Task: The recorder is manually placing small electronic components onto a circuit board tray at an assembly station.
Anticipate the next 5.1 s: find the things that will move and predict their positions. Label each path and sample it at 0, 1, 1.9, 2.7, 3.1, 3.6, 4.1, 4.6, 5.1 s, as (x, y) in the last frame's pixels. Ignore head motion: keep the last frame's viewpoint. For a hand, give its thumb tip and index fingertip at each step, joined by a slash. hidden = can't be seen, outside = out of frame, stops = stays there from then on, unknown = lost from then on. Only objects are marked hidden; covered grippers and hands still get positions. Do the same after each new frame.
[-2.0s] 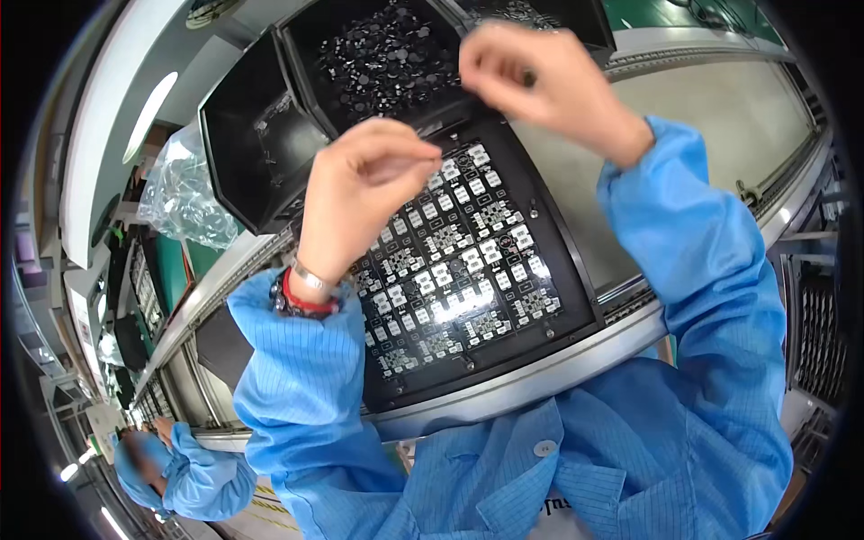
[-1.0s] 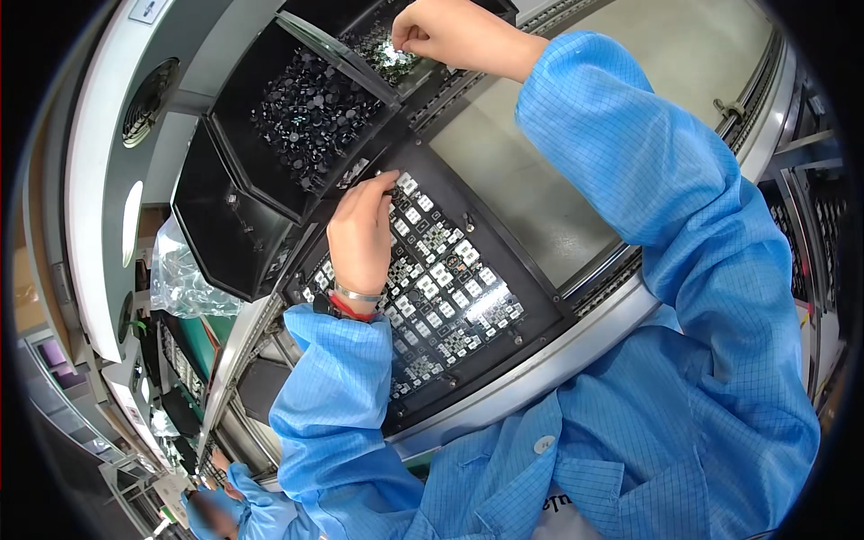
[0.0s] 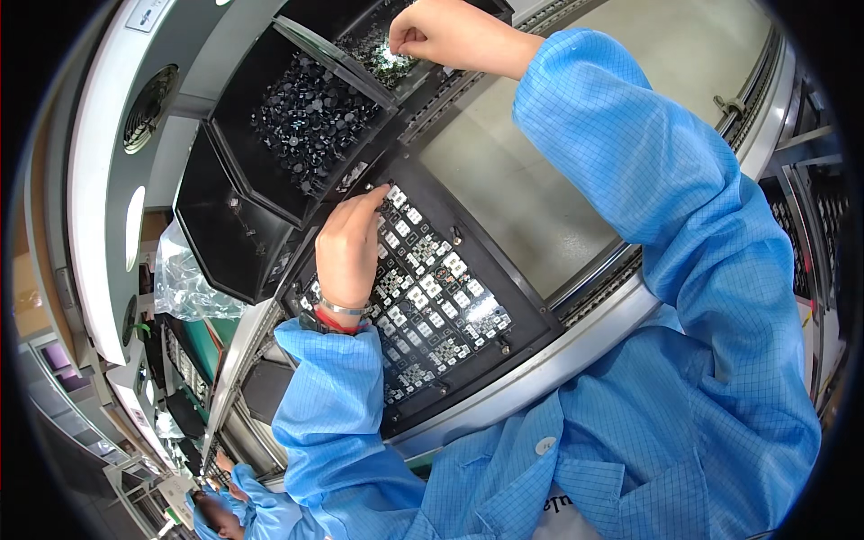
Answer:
black carrier tray with circuit board: (416, 293) (416, 293) (416, 293) (416, 293) (416, 293) (416, 293) (416, 293) (408, 306) (395, 309)
left hand: (370, 217)/(384, 189) (376, 226)/(394, 197) (323, 150)/(319, 123) (383, 292)/(383, 274) (426, 294)/(424, 272) (438, 289)/(432, 265) (451, 293)/(452, 277) (386, 473)/(359, 461) (572, 526)/(558, 531)
right hand: (413, 49)/(402, 49) (420, 51)/(406, 50) (412, 212)/(400, 216) (456, 274)/(437, 277) (437, 225)/(409, 221) (445, 211)/(421, 207) (462, 191)/(447, 181) (452, 186)/(451, 176) (425, 183)/(416, 173)

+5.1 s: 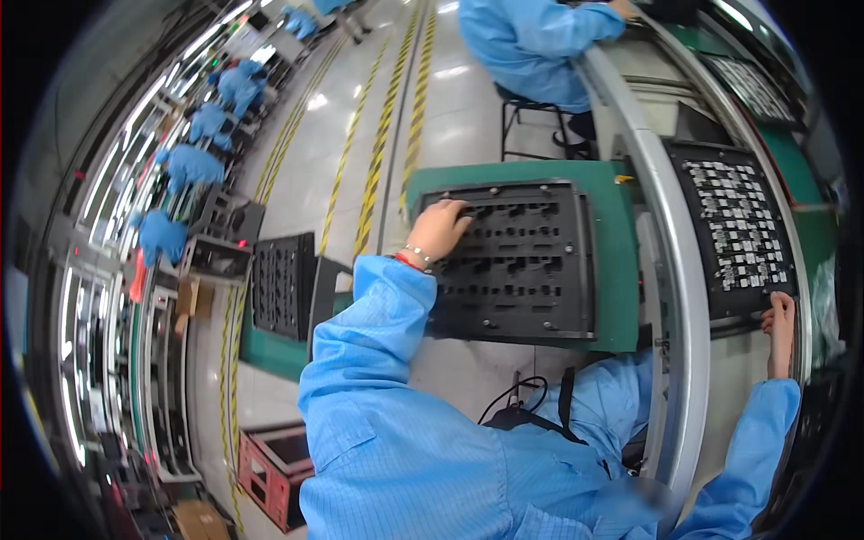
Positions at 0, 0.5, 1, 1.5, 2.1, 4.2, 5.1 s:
black slotted carrier tray: (281, 286) (281, 286) (270, 311) (272, 316) (283, 350) (476, 321) (479, 320)
metal cart with green shelves: (290, 331) (290, 331) (290, 331) (290, 331) (290, 331) (307, 352) (313, 338)
left hand: (467, 220)/(463, 205) (335, 280)/(308, 272) (305, 282)/(288, 277) (286, 301)/(269, 291) (322, 363)/(304, 353) (319, 420)/(315, 411) (326, 357)/(329, 353)
right hand: (774, 293)/(774, 293) (775, 317)/(784, 305) (800, 357)/(809, 348) (809, 363)/(814, 354) (810, 331)/(809, 318) (627, 371)/(629, 343) (561, 358)/(569, 319)

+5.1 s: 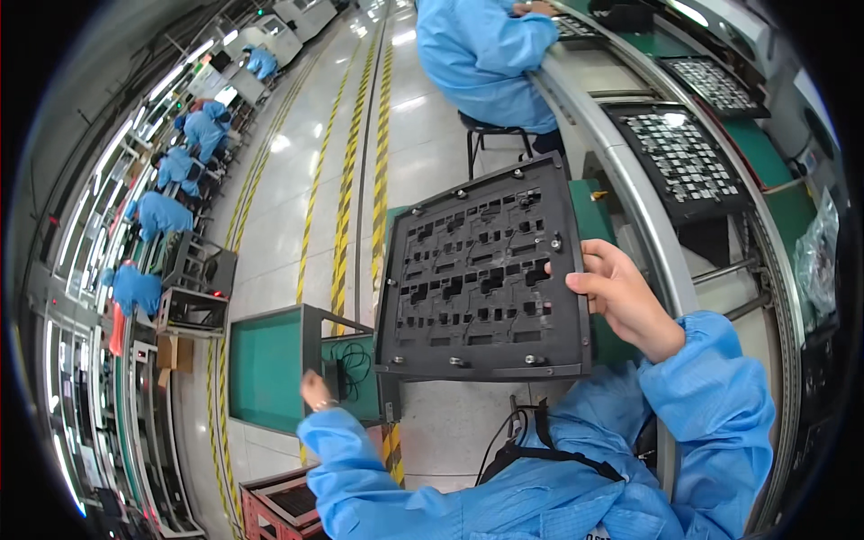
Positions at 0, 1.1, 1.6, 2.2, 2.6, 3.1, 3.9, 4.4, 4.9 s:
black slotted carrier tray: (479, 277) (745, 498) (729, 443) (728, 471) (739, 480) stops
left hand: (313, 386)/(315, 382) (791, 398)/(787, 410) (755, 348)/(755, 361) (752, 395)/(746, 399) (810, 410)/(803, 405) (804, 388)/(810, 392) (796, 452)/(797, 460) unknown

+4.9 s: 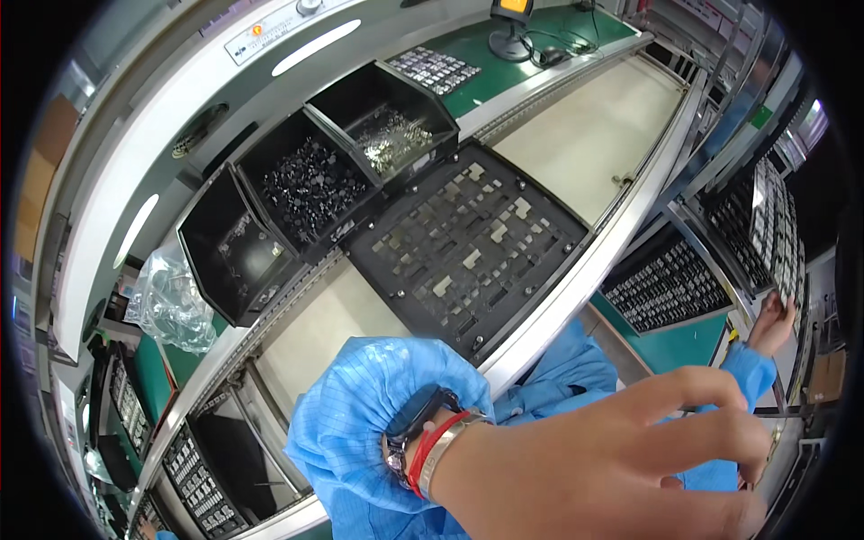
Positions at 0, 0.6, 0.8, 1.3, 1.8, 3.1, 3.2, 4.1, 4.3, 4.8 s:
black and white circuit board panel: (778, 229) (624, 158) (555, 105) (523, 85) (535, 102) (500, 223) (492, 224) (459, 247) (459, 248) (467, 243)
left hand: outside/(702, 528) (388, 338)/(381, 302) (366, 359)/(342, 328) (378, 355)/(353, 324) (434, 364)/(408, 311) (380, 328)/(338, 295) (392, 326)/(354, 291) (482, 359)/(455, 315) (481, 359)/(455, 315) (475, 347)/(453, 323)
right hand: (788, 300)/(783, 294) (662, 225)/(645, 216) (591, 132)/(574, 133) (555, 102)/(542, 108) (574, 139)/(555, 143) (582, 181)/(561, 167) (578, 183)/(557, 168) (559, 296)/(526, 270) (552, 287)/(528, 271) (583, 245)/(557, 223)

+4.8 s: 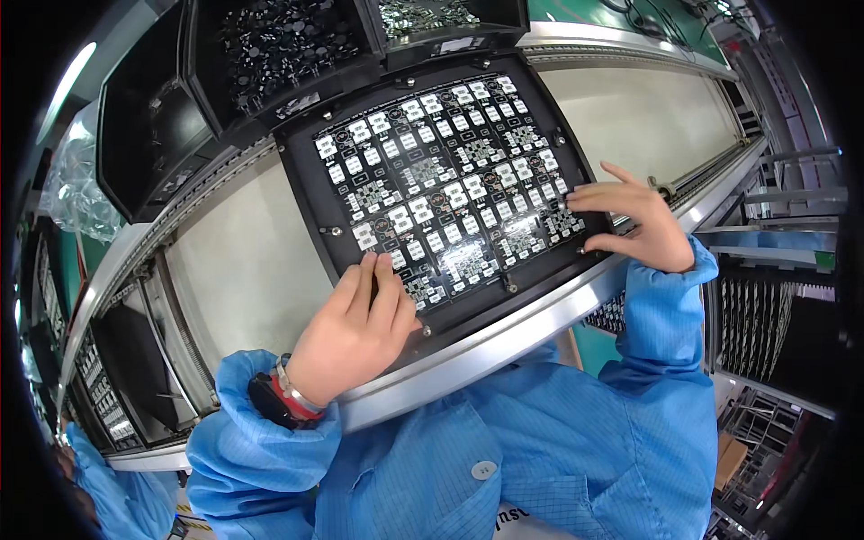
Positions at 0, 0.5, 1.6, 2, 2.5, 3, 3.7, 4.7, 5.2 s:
left hand: (407, 324)/(388, 288) (346, 198)/(351, 162) (310, 176)/(336, 131) (292, 265)/(287, 216) (342, 310)/(299, 243) (365, 273)/(365, 214) (272, 96)/(273, 94) (276, 168)/(285, 147) (300, 170)/(306, 151)
right hand: (591, 251)/(574, 210) (584, 242)/(581, 215) (471, 88)/(455, 74) (477, 85)/(455, 65) (485, 81)/(482, 76) (399, 43)/(397, 28) (435, 9)/(427, 4) (356, 141)/(341, 128) (366, 72)/(355, 47)

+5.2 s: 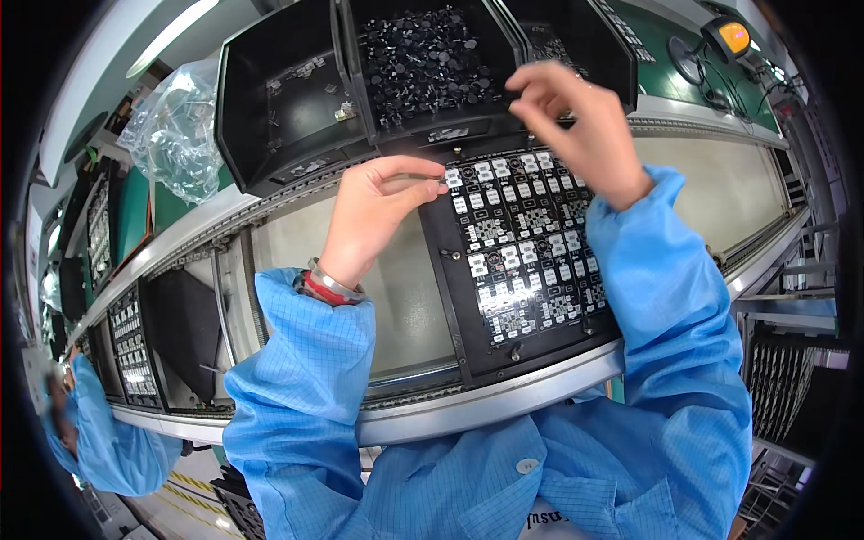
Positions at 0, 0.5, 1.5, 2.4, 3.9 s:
left hand: (435, 187)/(441, 171) (462, 174)/(479, 158) (455, 175)/(464, 155) (452, 175)/(465, 159) (434, 183)/(455, 167)
right hand: (513, 114)/(508, 89) (545, 57)/(545, 48) (528, 71)/(519, 64) (562, 78)/(549, 73) (627, 123)/(622, 112)

